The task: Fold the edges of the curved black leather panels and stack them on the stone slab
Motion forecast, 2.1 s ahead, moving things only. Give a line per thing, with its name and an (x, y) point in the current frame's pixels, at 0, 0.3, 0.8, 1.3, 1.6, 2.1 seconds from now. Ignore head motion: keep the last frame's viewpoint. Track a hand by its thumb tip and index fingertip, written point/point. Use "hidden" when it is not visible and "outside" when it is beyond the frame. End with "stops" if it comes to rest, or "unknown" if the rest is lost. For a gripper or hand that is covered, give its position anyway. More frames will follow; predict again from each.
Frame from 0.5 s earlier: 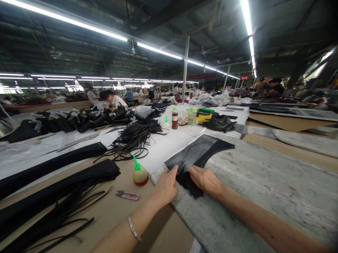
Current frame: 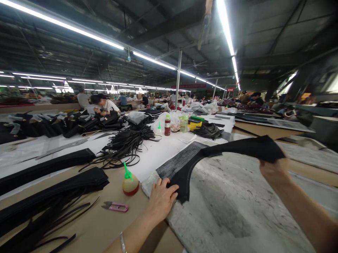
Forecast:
curved black leather panel: (196, 178) (198, 188) (206, 220) outside hidden hidden
left hand: (175, 193)/(180, 188) (176, 193)/(180, 187) (180, 201)/(173, 187) outside unknown

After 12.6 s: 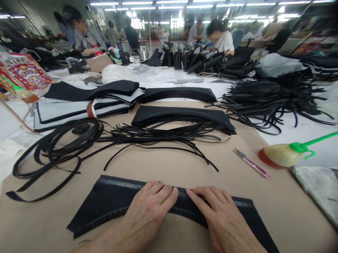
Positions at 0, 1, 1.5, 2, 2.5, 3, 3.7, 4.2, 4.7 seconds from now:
curved black leather panel: (181, 202) (153, 198) (147, 209) (159, 206) (166, 209) (166, 210) (169, 211) (170, 212) (174, 212)
left hand: (165, 199)/(178, 192) (99, 184)/(114, 180) (112, 216)/(127, 208) (108, 186)/(116, 186) (108, 185)/(118, 186) (108, 187)/(114, 192) (105, 196)/(112, 200) (98, 198)/(108, 193) (110, 205)/(125, 195)

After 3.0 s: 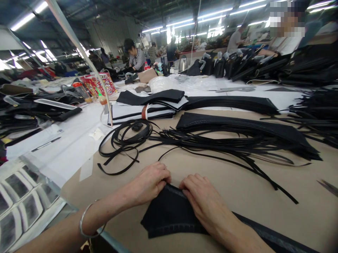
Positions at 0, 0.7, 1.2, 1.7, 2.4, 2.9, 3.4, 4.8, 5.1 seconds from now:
curved black leather panel: (227, 225) (230, 227) (231, 228) (237, 231) (248, 235) (246, 234) (240, 233) outside outside
left hand: (164, 181)/(169, 187) (163, 188)/(167, 193) (159, 188)/(165, 186) (167, 198)/(179, 193) (169, 199)/(187, 196) (175, 202)/(189, 199) (200, 210)/(218, 210) outside/(294, 249) outside/(298, 249)
right hand: (187, 190)/(181, 194) (193, 203)/(180, 201) (190, 206)/(180, 200) (191, 205)/(181, 196) (213, 215)/(203, 211) (233, 224)/(222, 221) (245, 233)/(236, 229) outside outside

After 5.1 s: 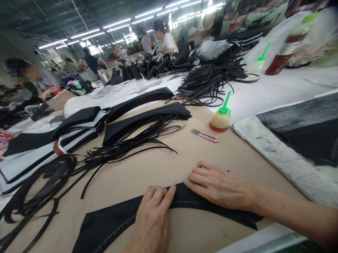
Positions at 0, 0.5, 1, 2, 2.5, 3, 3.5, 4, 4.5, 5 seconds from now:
curved black leather panel: (166, 199) (165, 200) (164, 200) (165, 200) (166, 201) (176, 198) (177, 196) (178, 195) (172, 196) (158, 202)
left hand: (164, 202)/(176, 184) (170, 196)/(185, 183) (183, 197)/(196, 179) (186, 195)/(207, 177) (188, 192)/(207, 176) (214, 188)/(227, 174) (228, 196)/(223, 173) (231, 192)/(224, 173) (217, 191)/(220, 171) (200, 193)/(210, 176)
right hand: (193, 188)/(190, 188) (200, 187)/(196, 187) (212, 181)/(205, 182) (242, 178)/(221, 172) (241, 179)/(233, 172) (237, 182)/(235, 179) (240, 183)/(233, 181) (244, 182)/(232, 179) (246, 183)/(223, 173) (245, 175)/(221, 165)

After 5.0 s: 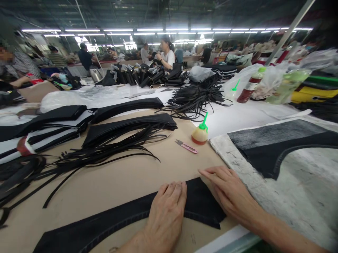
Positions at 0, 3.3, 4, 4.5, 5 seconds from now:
curved black leather panel: (135, 209) (119, 164) (131, 125) (122, 121) (134, 122)
left hand: (176, 200)/(187, 184) (67, 174)/(72, 169) (103, 122)/(102, 120) unknown
right hand: (214, 183)/(196, 174) (155, 141)/(156, 145) (146, 116)/(148, 115) (152, 125)/(149, 123) (267, 159)/(256, 151)

